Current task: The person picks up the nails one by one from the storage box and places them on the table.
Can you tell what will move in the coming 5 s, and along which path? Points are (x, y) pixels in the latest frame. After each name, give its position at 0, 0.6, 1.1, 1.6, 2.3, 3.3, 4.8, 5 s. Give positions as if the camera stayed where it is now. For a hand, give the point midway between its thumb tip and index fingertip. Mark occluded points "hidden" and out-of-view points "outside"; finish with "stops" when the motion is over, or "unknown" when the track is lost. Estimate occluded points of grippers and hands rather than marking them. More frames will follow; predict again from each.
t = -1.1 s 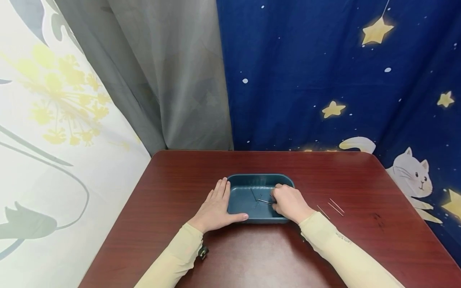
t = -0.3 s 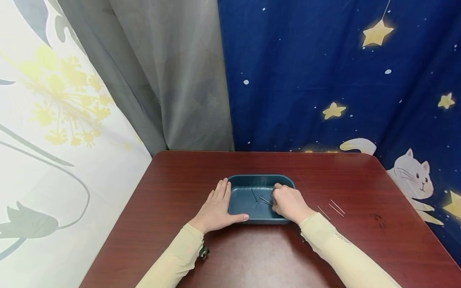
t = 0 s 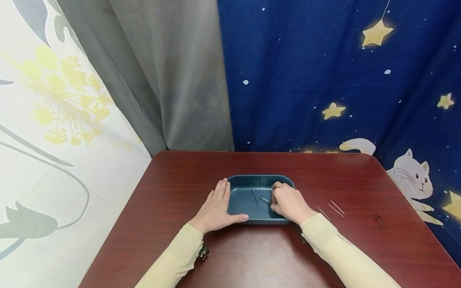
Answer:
thin silver nail: hidden (268, 193) (280, 191) (290, 190) (307, 192) (319, 207) (316, 212) (317, 213)
right hand: (272, 205) (272, 199) (283, 197) (295, 197) (312, 201) (323, 215) (320, 215) (317, 208)

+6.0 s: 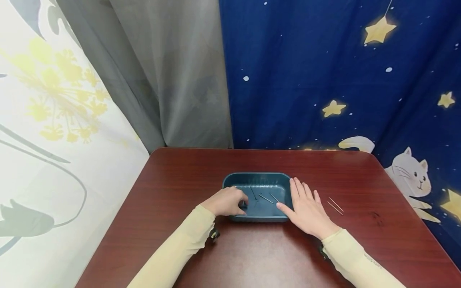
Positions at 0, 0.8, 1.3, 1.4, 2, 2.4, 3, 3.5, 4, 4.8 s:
thin silver nail: (266, 198) (266, 198) (266, 198) (266, 198) (266, 198) (268, 199) (267, 200) (264, 197) (259, 193) (239, 186)
left hand: (243, 212) (245, 214) (259, 215) (261, 215) (265, 207) (263, 197) (258, 197) (256, 195) (250, 193) (227, 188)

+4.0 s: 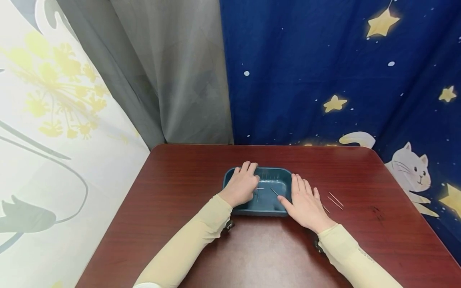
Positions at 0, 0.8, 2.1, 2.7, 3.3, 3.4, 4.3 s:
thin silver nail: (260, 189) (240, 182) (197, 192) (196, 192) hidden hidden (192, 194)
left hand: (251, 188) (228, 184) (187, 196) (187, 195) (208, 178) (214, 177) (250, 190)

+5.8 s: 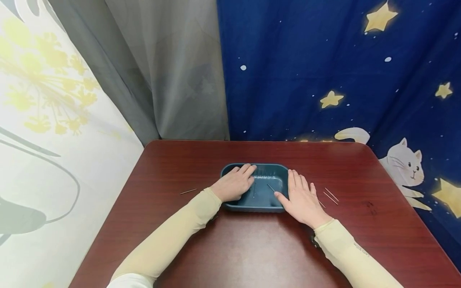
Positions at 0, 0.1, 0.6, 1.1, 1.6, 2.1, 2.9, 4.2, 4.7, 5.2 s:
left hand: (244, 182) (245, 183) (242, 185) (233, 182) (203, 176) (185, 183) (186, 187) (200, 169) (226, 168) (252, 180)

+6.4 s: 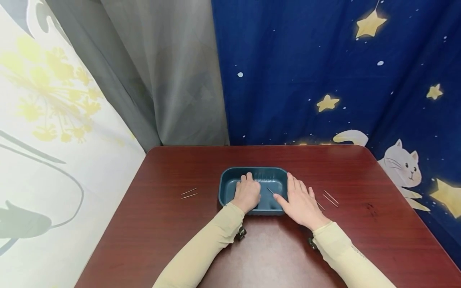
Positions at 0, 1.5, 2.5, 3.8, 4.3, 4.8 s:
thin silver nail: hidden (264, 190) (231, 184) (190, 198) (192, 198) (188, 200)
left hand: (254, 196) (254, 189) (222, 187) (181, 201) (184, 200) (187, 196)

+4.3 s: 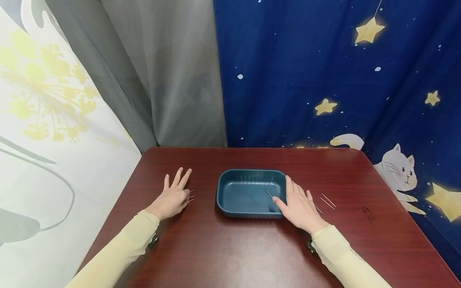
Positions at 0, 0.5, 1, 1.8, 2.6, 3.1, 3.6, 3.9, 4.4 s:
left hand: (182, 203) (185, 199) (207, 184) (253, 187) (263, 192) (263, 196) (261, 199) (260, 197) (260, 194)

